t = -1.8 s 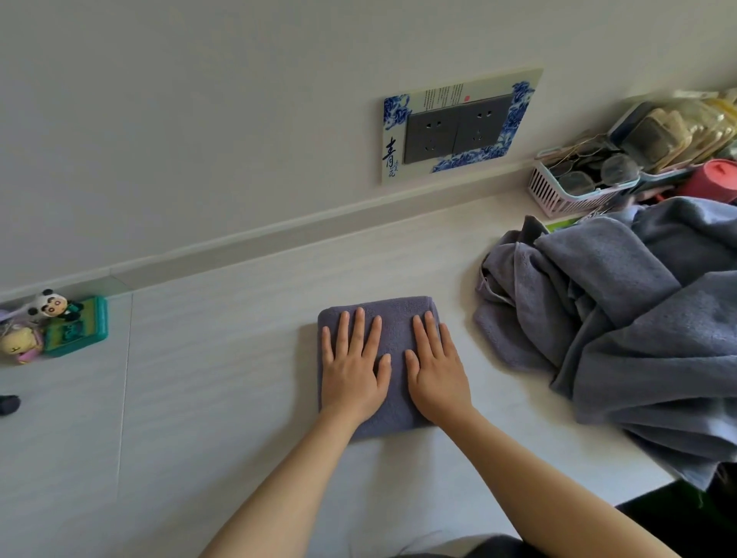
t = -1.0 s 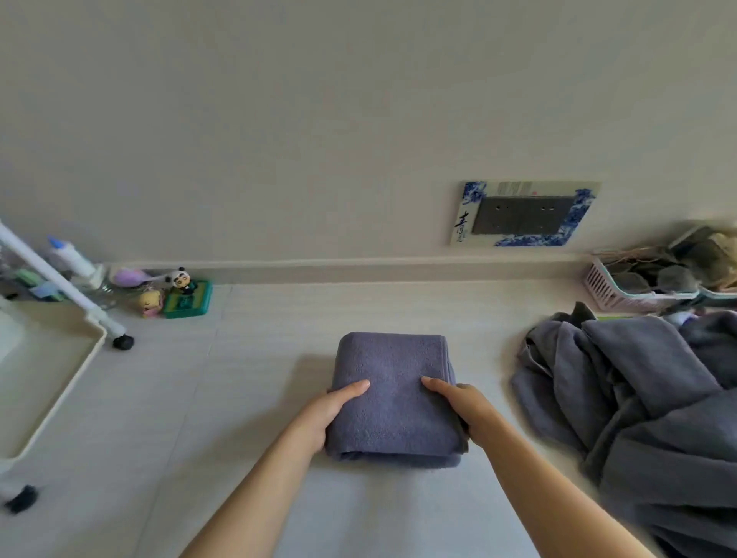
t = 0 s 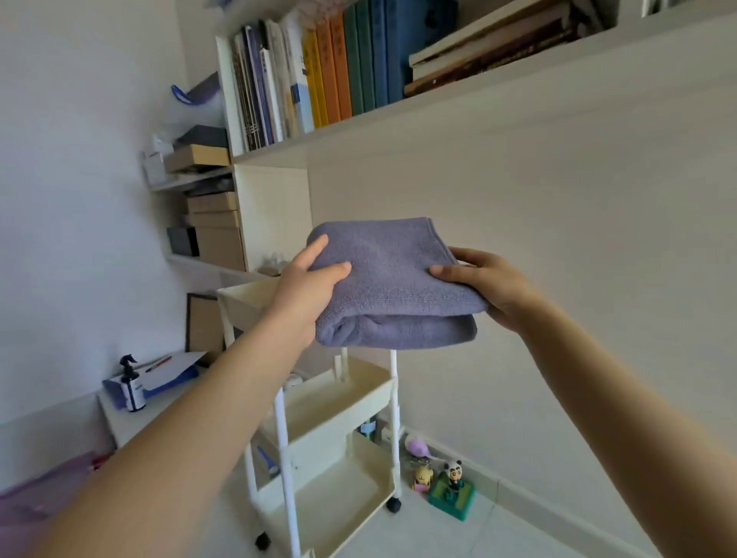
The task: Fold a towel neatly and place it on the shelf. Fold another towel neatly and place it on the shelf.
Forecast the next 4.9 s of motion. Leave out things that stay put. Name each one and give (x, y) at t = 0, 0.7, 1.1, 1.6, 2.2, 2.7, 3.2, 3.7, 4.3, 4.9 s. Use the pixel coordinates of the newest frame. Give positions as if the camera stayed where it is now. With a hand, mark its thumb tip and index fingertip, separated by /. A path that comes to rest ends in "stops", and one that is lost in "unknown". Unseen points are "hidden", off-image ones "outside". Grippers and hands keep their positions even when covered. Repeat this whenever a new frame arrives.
folded purple-gray towel: (391, 280) (319, 282) (322, 289) (319, 282) stops
left hand: (349, 262)/(328, 231) (314, 268)/(284, 261) (307, 265)/(290, 270) (419, 303)/(431, 304) outside outside unknown
right hand: (430, 272)/(429, 255) (360, 268)/(350, 253) (365, 264)/(353, 266) (465, 291)/(454, 293) outside unknown

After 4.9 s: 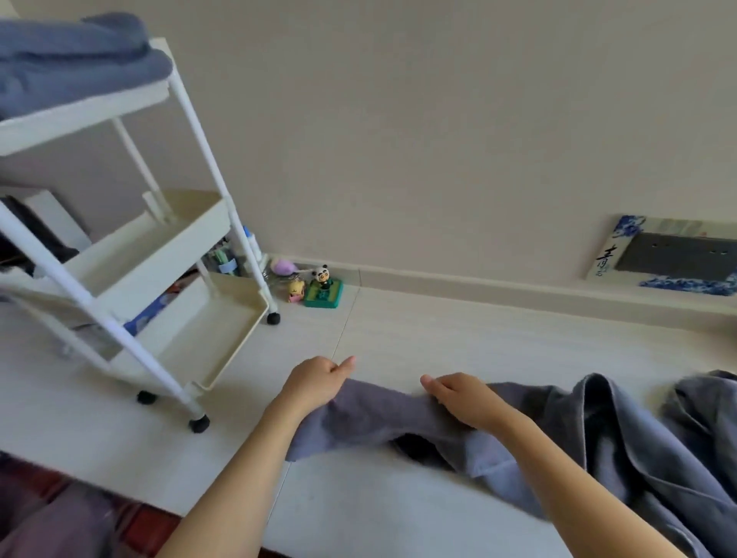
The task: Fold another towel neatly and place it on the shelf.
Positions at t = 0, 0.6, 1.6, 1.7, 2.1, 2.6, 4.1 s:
long purple-gray towel: (564, 443) (523, 438) (535, 443) (534, 443) (524, 449) (540, 458) (455, 384)
left hand: (352, 353)/(330, 388) (336, 404)/(339, 404) (365, 410)/(366, 413) (376, 412)/(379, 410) (375, 429)/(371, 433) (412, 357)/(427, 368) (293, 252)/(290, 259)
right hand: (422, 373)/(441, 407) (395, 394)/(396, 386) (406, 403)/(406, 400) (399, 395)/(400, 380) (389, 401)/(398, 421) (416, 353)/(416, 368) (574, 287)/(573, 315)

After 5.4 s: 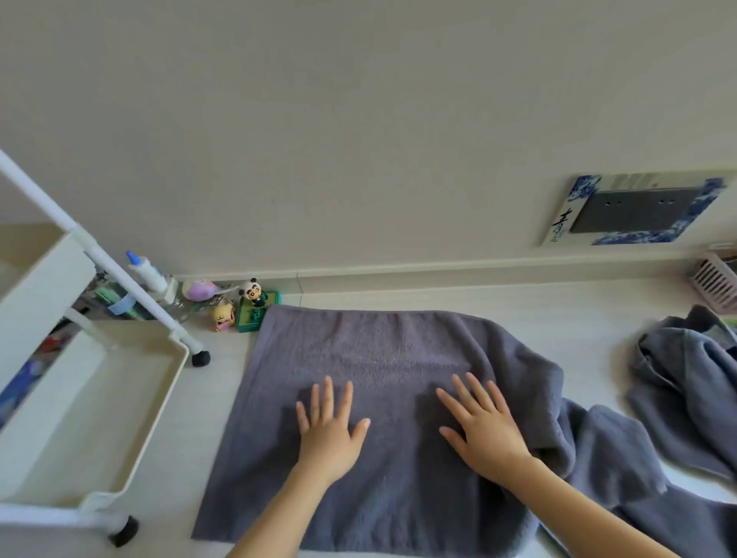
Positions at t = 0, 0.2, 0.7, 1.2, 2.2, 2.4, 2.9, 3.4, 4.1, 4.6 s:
long purple-gray towel: (461, 437) (475, 445) (460, 453) (499, 463) (611, 446) (603, 437) (550, 423) (609, 439) (564, 424) (574, 432)
left hand: (366, 414)/(345, 377) (394, 453)/(369, 407) (473, 480)/(457, 430) (590, 443)/(551, 403) (663, 398)/(636, 377) (709, 388)/(699, 366) (718, 441)/(701, 444) outside outside outside
right hand: (442, 415)/(449, 412) (457, 464)/(464, 448) (615, 457)/(633, 431) (668, 460)/(669, 456) outside outside outside outside outside outside

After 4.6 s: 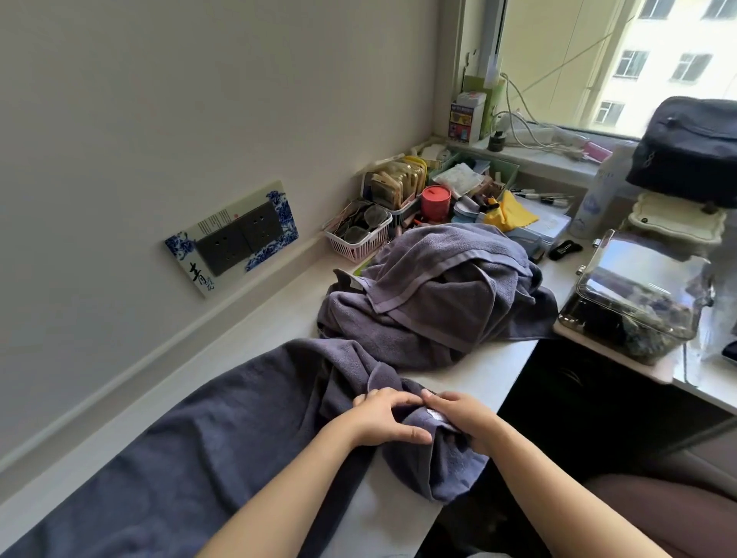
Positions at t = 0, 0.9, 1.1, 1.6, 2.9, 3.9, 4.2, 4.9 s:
long purple-gray towel: (271, 443) (314, 427) (321, 401) (365, 392) (470, 253) outside outside outside
left hand: (428, 431)/(424, 393) (384, 301)/(380, 247) (401, 302)/(416, 278) (403, 240)/(400, 232) (434, 96)/(421, 105) outside outside outside
right hand: (415, 388)/(417, 410) (401, 294)/(397, 296) (404, 254)/(394, 256) (461, 269)/(478, 289) (529, 118)/(527, 145) (46, 484)/(75, 512) outside outside

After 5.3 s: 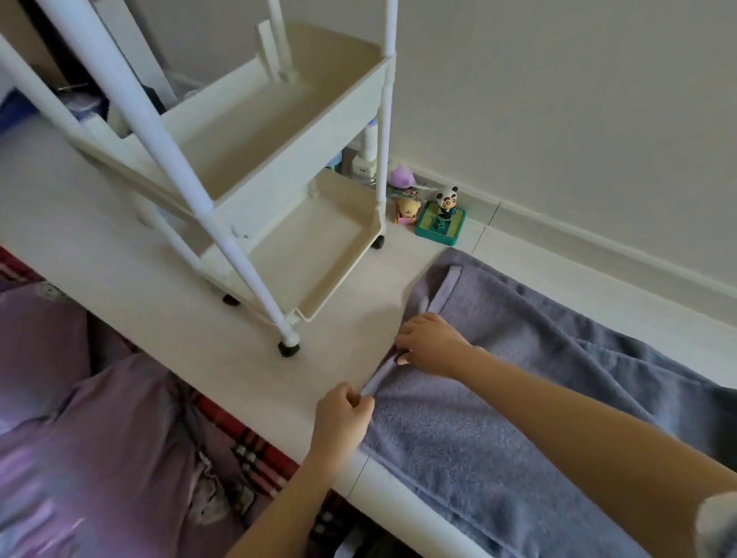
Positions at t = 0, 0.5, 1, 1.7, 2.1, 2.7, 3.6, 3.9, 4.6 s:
long purple-gray towel: (547, 420) (538, 416) (496, 383) (489, 385) (502, 395) (514, 403) (519, 405) (522, 406) (536, 410)
left hand: (362, 397)/(351, 410) (356, 387)/(348, 390) (347, 387)/(344, 395) (325, 393)/(326, 393) (404, 356)/(401, 340) (462, 282)/(451, 257) (484, 287)/(466, 261) (518, 298)/(511, 266) (606, 370)/(604, 331)
right hand: (394, 352)/(395, 341) (420, 337)/(425, 320) (464, 236)/(460, 235) (437, 244)/(449, 247) (451, 261)/(466, 253) (533, 287)/(531, 308) (610, 323)/(620, 338) (603, 331)/(618, 343) (719, 388)/outside

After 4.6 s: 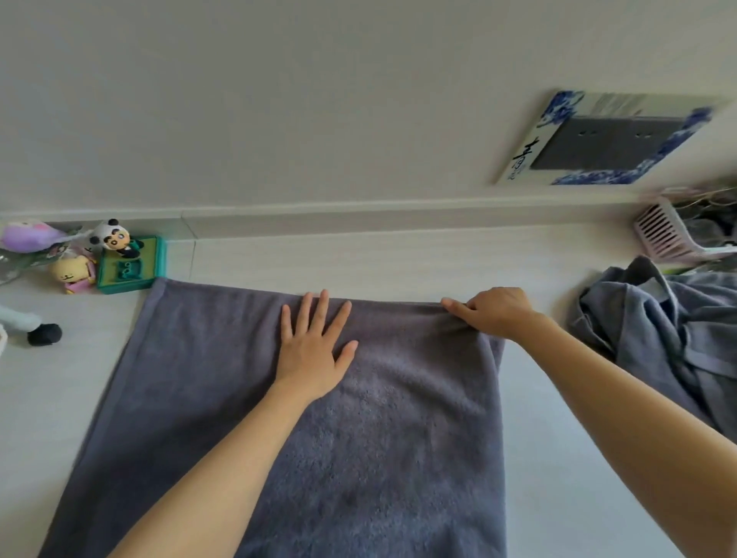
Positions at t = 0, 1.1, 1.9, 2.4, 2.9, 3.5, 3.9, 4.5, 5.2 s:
long purple-gray towel: (305, 426) (311, 431) (309, 446) (302, 447) (325, 459) (320, 454) (327, 435) stops
left hand: (355, 339)/(344, 298) (400, 384)/(390, 340) (418, 440)/(404, 383) (419, 444)/(404, 384) (428, 444)/(407, 384) (445, 489)/(442, 423) (454, 432)/(440, 379) (423, 473)/(421, 418) outside
right hand: (442, 300)/(477, 326) (505, 361)/(502, 328) (465, 439)/(465, 428) (468, 449)/(482, 460) (550, 442)/(550, 457) (522, 463)/(538, 477) (545, 430)/(559, 455) (516, 460)/(517, 425) (423, 479)/(426, 424)

